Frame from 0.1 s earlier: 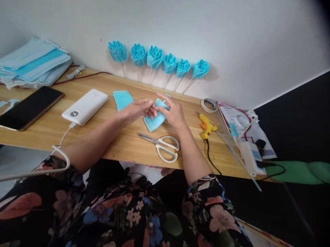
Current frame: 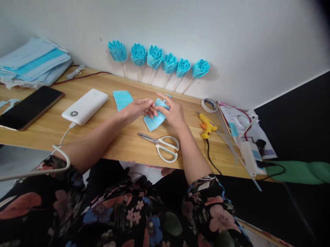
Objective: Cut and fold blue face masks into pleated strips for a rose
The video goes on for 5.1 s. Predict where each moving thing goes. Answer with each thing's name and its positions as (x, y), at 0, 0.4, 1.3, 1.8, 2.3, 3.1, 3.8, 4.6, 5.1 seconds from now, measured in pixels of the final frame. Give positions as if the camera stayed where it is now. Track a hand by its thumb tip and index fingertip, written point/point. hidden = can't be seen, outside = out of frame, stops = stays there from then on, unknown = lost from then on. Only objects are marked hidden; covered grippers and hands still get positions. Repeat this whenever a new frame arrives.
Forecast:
folded blue mask piece: (155, 119) (153, 118) (154, 117) (153, 119) (151, 119) (153, 116) (154, 116) (161, 123) (158, 122)
left hand: (155, 100)/(154, 108) (153, 98)/(153, 106) (157, 101)/(151, 105) (158, 105)/(150, 105) (155, 106)/(149, 106) (156, 102)/(152, 102) (155, 96)/(148, 106) (162, 109)/(156, 110) (162, 108)/(155, 109)
right hand: (156, 106)/(156, 95) (154, 103)/(155, 95) (157, 100)/(155, 102) (155, 103)/(153, 104) (155, 105)/(153, 107) (158, 100)/(154, 104) (159, 99)/(158, 106) (162, 100)/(160, 109) (161, 100)/(160, 109)

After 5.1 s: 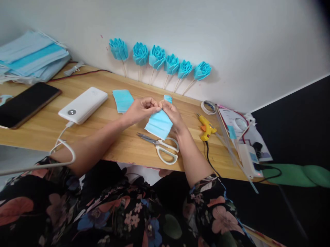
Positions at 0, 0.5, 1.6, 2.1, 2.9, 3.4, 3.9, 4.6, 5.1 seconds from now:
folded blue mask piece: (159, 123) (155, 122) (153, 122) (154, 120) (154, 119) (161, 116) (164, 114) (173, 125) (167, 125)
left hand: (164, 109)/(156, 110) (161, 108)/(157, 108) (155, 103)/(149, 104) (156, 98)/(152, 102) (154, 103)/(150, 105) (151, 92)/(146, 103) (176, 177)/(168, 183) (178, 103)/(178, 94) (172, 107)/(176, 98)
right hand: (163, 101)/(161, 110) (162, 100)/(159, 109) (154, 104)/(153, 104) (160, 100)/(155, 103) (159, 101)/(156, 104) (168, 97)/(162, 101) (173, 94)/(165, 98) (179, 93)/(168, 106) (171, 93)/(165, 108)

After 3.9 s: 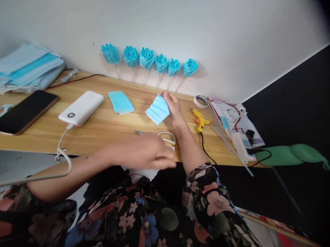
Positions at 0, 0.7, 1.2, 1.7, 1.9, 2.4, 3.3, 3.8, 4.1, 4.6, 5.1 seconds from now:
folded blue mask piece: (158, 110) (167, 119) (162, 119) (158, 119) (157, 119) (156, 114) (153, 113) (152, 114) (156, 110) (165, 103) (161, 105)
left hand: (171, 161)/(164, 167) (168, 97)/(168, 89) (164, 101)/(167, 93) (164, 99)/(166, 94) (163, 99)/(165, 94) (160, 94)/(161, 90) (152, 100)/(154, 100) (151, 99)/(151, 100) (152, 100)/(150, 101) (177, 147)/(170, 152) (167, 182)/(186, 177)
right hand: (164, 90)/(158, 95) (169, 88)/(161, 102) (162, 89)/(158, 104) (161, 89)/(157, 104) (160, 90)/(157, 104) (165, 89)/(160, 102) (157, 95)/(156, 100) (154, 96)/(153, 101) (163, 92)/(160, 98) (177, 89)/(173, 90) (172, 87)/(164, 90)

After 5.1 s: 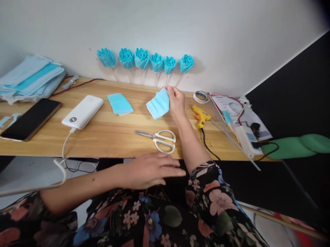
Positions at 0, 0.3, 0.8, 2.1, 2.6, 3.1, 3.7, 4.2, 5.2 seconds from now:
folded blue mask piece: (159, 104) (155, 109) (149, 106) (160, 94) (162, 95) (170, 107) (159, 101) stops
folded blue mask piece: (120, 104) (120, 104) (120, 104) (120, 104) (123, 103) (143, 99) (144, 97) (143, 102) (143, 95)
left hand: (168, 179)/(186, 174) (159, 105)/(154, 83) (152, 98)/(149, 99) (134, 87)/(134, 90) (127, 109)/(126, 110) (139, 88)/(137, 93) (141, 96)/(139, 99) (136, 90)/(138, 98) (138, 93)/(139, 94)
right hand: (168, 85)/(161, 89) (162, 88)/(155, 91) (158, 90)/(154, 93) (176, 83)/(174, 96) (177, 82)/(175, 95) (172, 89)/(175, 86) (147, 105)/(146, 97) (157, 93)/(157, 99) (154, 98)/(159, 106)

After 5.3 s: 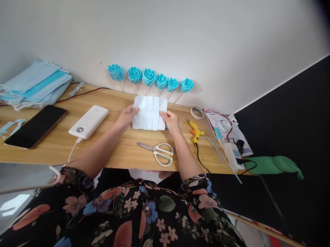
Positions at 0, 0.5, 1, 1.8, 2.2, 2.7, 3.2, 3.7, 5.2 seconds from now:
folded blue mask piece: (150, 113) (144, 109) (148, 112) (151, 109) (153, 113) (154, 113) (155, 113) (150, 112) (146, 118)
white-handled scissors: (157, 150) (157, 150) (157, 150) (157, 150) (157, 150) (157, 150) (157, 150) (157, 150) (164, 132)
left hand: (141, 107)/(141, 107) (139, 105)/(138, 105) (143, 110)/(144, 109) (147, 113)/(145, 106) (150, 115)/(149, 110) (146, 110)/(144, 115) (146, 111)/(143, 116) (143, 108)/(140, 111) (143, 108)/(141, 112)
right hand: (161, 111)/(164, 118) (167, 111)/(165, 101) (158, 116)/(157, 118) (162, 111)/(162, 104) (162, 110)/(160, 110) (164, 110)/(166, 116) (165, 109)/(165, 114) (162, 111)/(162, 114) (162, 141)/(158, 124)

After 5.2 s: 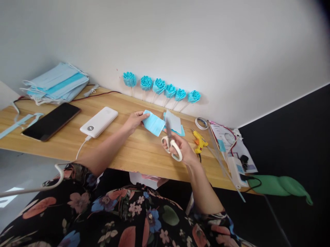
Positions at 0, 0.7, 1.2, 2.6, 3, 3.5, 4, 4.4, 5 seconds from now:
folded blue mask piece: (154, 123) (154, 128) (153, 133) (152, 133) (152, 133) (151, 134) (151, 135) (151, 135) (153, 137)
white-handled scissors: (170, 139) (165, 128) (162, 129) (162, 130) (162, 129) (161, 130) (161, 130) (161, 130) (166, 126)
left hand: (151, 114)/(148, 118) (154, 118)/(151, 122) (155, 123)/(152, 125) (155, 121)/(150, 125) (154, 121)/(150, 125) (154, 124)/(152, 125) (154, 124)/(152, 126) (155, 124)/(152, 126) (157, 125)/(154, 129)
right hand: (168, 147)/(164, 130) (161, 132)/(163, 124) (159, 134)/(159, 125) (156, 134)/(158, 127) (156, 133)/(157, 127) (157, 135)/(158, 126) (156, 135)/(157, 127) (155, 134)/(157, 127) (161, 130)/(164, 122)

